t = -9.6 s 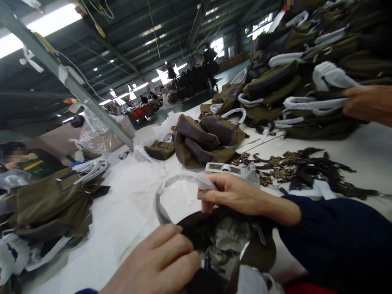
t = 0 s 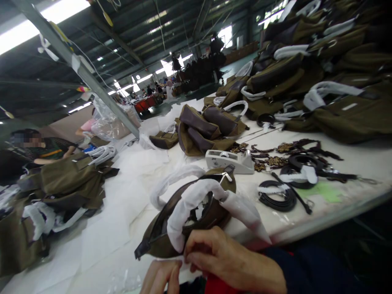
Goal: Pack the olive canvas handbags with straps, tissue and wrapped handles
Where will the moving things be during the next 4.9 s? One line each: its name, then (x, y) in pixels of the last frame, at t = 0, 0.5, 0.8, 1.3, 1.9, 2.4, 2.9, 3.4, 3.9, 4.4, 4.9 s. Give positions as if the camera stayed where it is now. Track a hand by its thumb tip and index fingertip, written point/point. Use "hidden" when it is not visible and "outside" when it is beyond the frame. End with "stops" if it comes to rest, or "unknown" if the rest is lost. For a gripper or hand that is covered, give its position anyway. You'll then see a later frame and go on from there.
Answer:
small brown hang tag with barcode and string: hidden (208, 262) (200, 269) hidden hidden hidden hidden hidden hidden (175, 255) (175, 254)
right hand: (190, 266)/(189, 263) (194, 253)/(183, 246) (192, 261)/(182, 262) (183, 251)/(185, 256) (180, 239)/(180, 242) (179, 232)/(180, 234) (181, 226)/(182, 227) (182, 227)/(183, 228) (181, 228)/(184, 231) (172, 256)/(171, 258) (172, 246)/(172, 252)

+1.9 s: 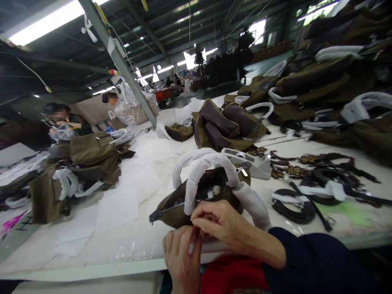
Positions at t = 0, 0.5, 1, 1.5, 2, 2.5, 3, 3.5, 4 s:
left hand: (196, 233)/(196, 230) (200, 231)/(200, 225) (202, 228)/(202, 222) (202, 227)/(205, 226) (199, 226)/(201, 222) (177, 229)/(176, 231) (179, 230)/(176, 226) (181, 232)/(178, 231) (182, 232)/(178, 228)
right hand: (195, 223)/(193, 226) (195, 217)/(194, 219) (198, 212)/(197, 214) (198, 213)/(198, 214) (198, 214)/(198, 217) (190, 236)/(187, 238) (187, 228)/(186, 234) (189, 231)/(189, 235) (191, 229)/(192, 233)

